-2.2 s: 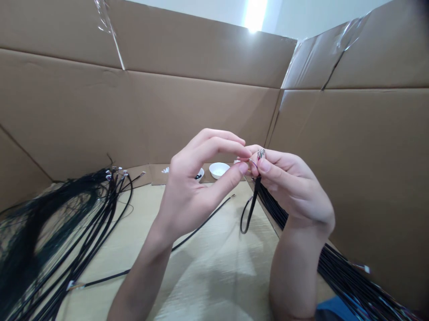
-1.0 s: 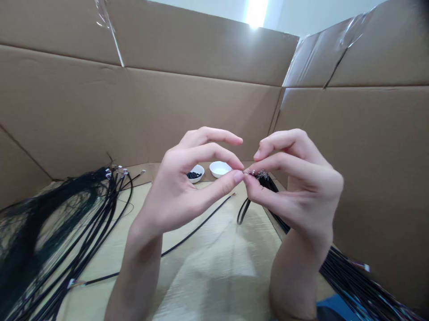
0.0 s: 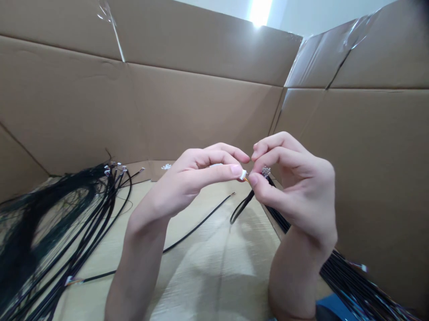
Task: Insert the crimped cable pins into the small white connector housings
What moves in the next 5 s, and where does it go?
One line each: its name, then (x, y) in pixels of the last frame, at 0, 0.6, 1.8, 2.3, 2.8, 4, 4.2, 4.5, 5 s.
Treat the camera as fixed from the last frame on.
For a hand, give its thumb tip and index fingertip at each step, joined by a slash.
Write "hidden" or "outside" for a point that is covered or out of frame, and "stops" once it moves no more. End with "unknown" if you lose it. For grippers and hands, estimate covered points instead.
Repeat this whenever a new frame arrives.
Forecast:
black cable with crimped pins: (233, 220) (237, 223) (241, 219) (246, 219) (247, 214) (282, 212) (277, 213) (270, 215) (258, 217)
black cable with white connectors: (174, 244) (174, 244) (174, 244) (174, 244) (174, 244) (242, 199) (241, 193) (193, 238) (185, 248)
small white connector housing: (243, 175) (242, 178) (244, 169) (245, 169) (272, 154) (278, 145) (276, 146) (273, 146) (245, 151)
left hand: (244, 171)/(248, 189) (241, 173)/(246, 193) (243, 167)/(242, 181) (246, 166)/(245, 181) (240, 172)/(237, 180) (263, 189)/(258, 202) (254, 186)/(251, 197) (239, 179)/(240, 181) (250, 150)/(250, 151)
right hand: (249, 177)/(255, 183) (250, 185)/(259, 191) (252, 173)/(253, 180) (251, 169)/(253, 176) (273, 158)/(277, 163) (283, 139)/(286, 153) (280, 141)/(284, 153) (276, 146)/(280, 150) (251, 157)/(260, 154)

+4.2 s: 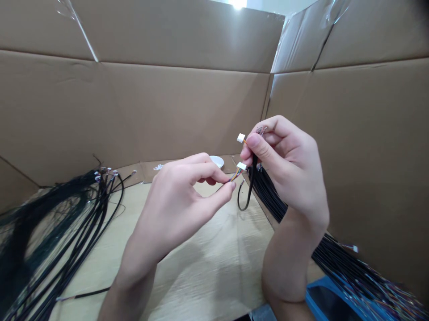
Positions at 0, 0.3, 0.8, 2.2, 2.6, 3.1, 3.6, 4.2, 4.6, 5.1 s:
black cable with crimped pins: (245, 209) (240, 211) (228, 214) (210, 212) (206, 213) (195, 213) (194, 216) (202, 214) (207, 213) (203, 214)
black cable with white connectors: (220, 189) (176, 238) (170, 248) stops
small white connector housing: (241, 138) (240, 139) (214, 147) (207, 140) (206, 147) (198, 148) (196, 149) hidden hidden hidden
left hand: (229, 182)/(226, 193) (220, 175)/(221, 177) (219, 144)/(221, 146) (210, 144)/(209, 138) (211, 150)/(206, 149) (206, 150)/(197, 150) (204, 150)/(198, 152) (201, 153)/(206, 158) (206, 151)/(202, 156) (204, 151)/(198, 145)
right hand: (244, 133)/(252, 145) (243, 138)/(249, 142) (214, 153)/(228, 148) (207, 150)/(213, 154) (207, 157)/(213, 165) (200, 166)/(203, 168) (201, 159)/(199, 167) (199, 153)/(204, 165) (196, 161)/(202, 160) (199, 159)/(206, 168)

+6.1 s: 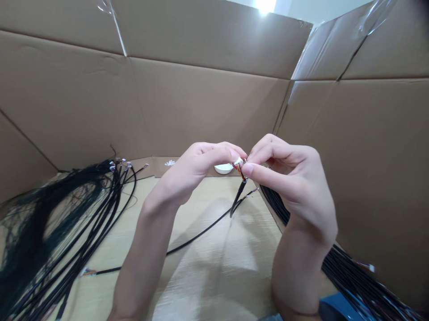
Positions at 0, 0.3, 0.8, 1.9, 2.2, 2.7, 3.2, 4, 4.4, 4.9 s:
black cable with crimped pins: (232, 213) (233, 213) (228, 213) (232, 212) (226, 210) (226, 207) (230, 210) (244, 218) (239, 215) (239, 212)
small white connector housing: (238, 161) (241, 162) (233, 157) hidden hidden hidden (225, 154) (227, 173) (230, 170) (233, 173)
left hand: (243, 157)/(242, 174) (246, 158)/(244, 177) (242, 152)/(240, 169) (232, 153)/(233, 157) (235, 156)/(232, 166) (227, 147)/(227, 157) (231, 143)/(229, 151) (234, 166)/(236, 181) (236, 165)/(231, 182) (238, 166)/(235, 182)
right hand: (234, 174)/(247, 178) (241, 174)/(252, 181) (244, 164)/(248, 170) (236, 158)/(241, 169) (234, 156)/(236, 174) (226, 158)/(225, 159) (231, 160)/(237, 168) (243, 165)/(246, 185) (247, 163)/(249, 188) (248, 166)/(251, 192)

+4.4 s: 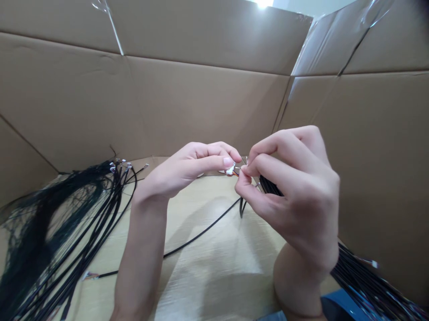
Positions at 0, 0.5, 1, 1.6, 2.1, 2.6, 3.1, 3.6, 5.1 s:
black cable with crimped pins: (241, 214) (241, 212) (241, 211) (245, 206) (244, 205) (248, 206) (249, 206) (252, 207) (249, 209)
small white connector housing: (231, 169) (234, 172) (240, 173) (240, 169) (239, 168) (239, 168) (243, 166) (243, 170) (239, 164)
left hand: (237, 163)/(232, 181) (239, 164)/(237, 181) (243, 162)/(242, 176) (242, 162)/(236, 174) (243, 162)/(236, 175) (249, 161)/(243, 173) (250, 160)/(249, 175) (248, 163)/(248, 176) (244, 158)/(238, 173)
right hand: (248, 162)/(250, 187) (249, 164)/(253, 191) (250, 164)/(251, 188) (250, 162)/(249, 180) (251, 159)/(248, 179) (256, 159)/(254, 183) (258, 158)/(259, 185) (256, 159)/(256, 188) (252, 163)/(250, 171)

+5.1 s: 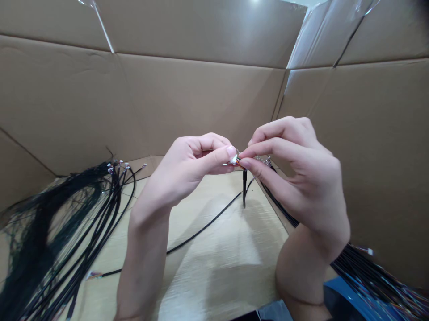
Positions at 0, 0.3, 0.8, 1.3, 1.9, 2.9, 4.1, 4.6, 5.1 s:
black cable with crimped pins: (244, 204) (245, 206) (258, 200) (281, 198) (275, 200) (266, 200) (245, 198) (244, 198) (243, 195)
black cable with white connectors: (184, 243) (184, 243) (184, 243) (214, 208) (244, 187) (197, 238) stops
small white connector housing: (234, 160) (237, 163) (284, 134) (339, 124) (301, 134) hidden (240, 149) (235, 146) (237, 145)
left hand: (238, 153)/(233, 169) (241, 157)/(236, 171) (244, 159)/(240, 167) (251, 179)/(248, 182) (262, 178)/(273, 192) (260, 148)/(252, 142) (242, 136)/(211, 84) (246, 130)/(231, 120) (253, 140)/(228, 131)
right hand: (246, 158)/(244, 166) (248, 162)/(245, 173) (289, 139)/(290, 143) (331, 129)/(334, 135) (301, 142)/(302, 148) (255, 146)/(251, 158) (243, 151)/(241, 156) (240, 150)/(240, 153) (239, 145)/(245, 150)

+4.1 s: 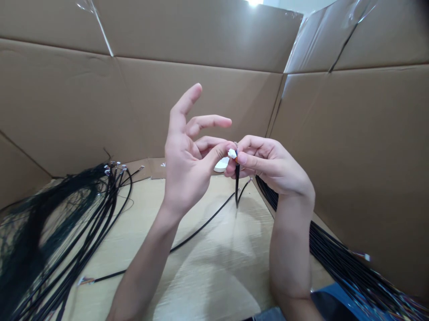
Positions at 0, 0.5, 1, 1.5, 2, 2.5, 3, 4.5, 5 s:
black cable with crimped pins: (237, 203) (235, 203) (234, 200) (235, 198) (231, 200) (240, 201) (228, 198) (222, 194) (228, 195)
small white connector housing: (232, 153) (228, 150) (229, 150) (231, 149) (232, 148) (235, 151) (231, 144) (235, 142) hidden
left hand: (234, 141)/(203, 90) (237, 135)/(223, 125) (244, 145)/(220, 135) (240, 148)/(220, 138) (248, 149)/(220, 138) (239, 155)/(227, 142) (235, 150)/(225, 144) (233, 152)/(242, 162) (238, 152)/(242, 158)
right hand: (235, 156)/(234, 160) (232, 154)/(233, 158) (231, 150)/(238, 155) (230, 149)/(247, 148) (233, 154)/(252, 135) (238, 144)/(252, 131) (236, 150)/(237, 149) (234, 142)/(233, 135) (239, 137)/(238, 143)

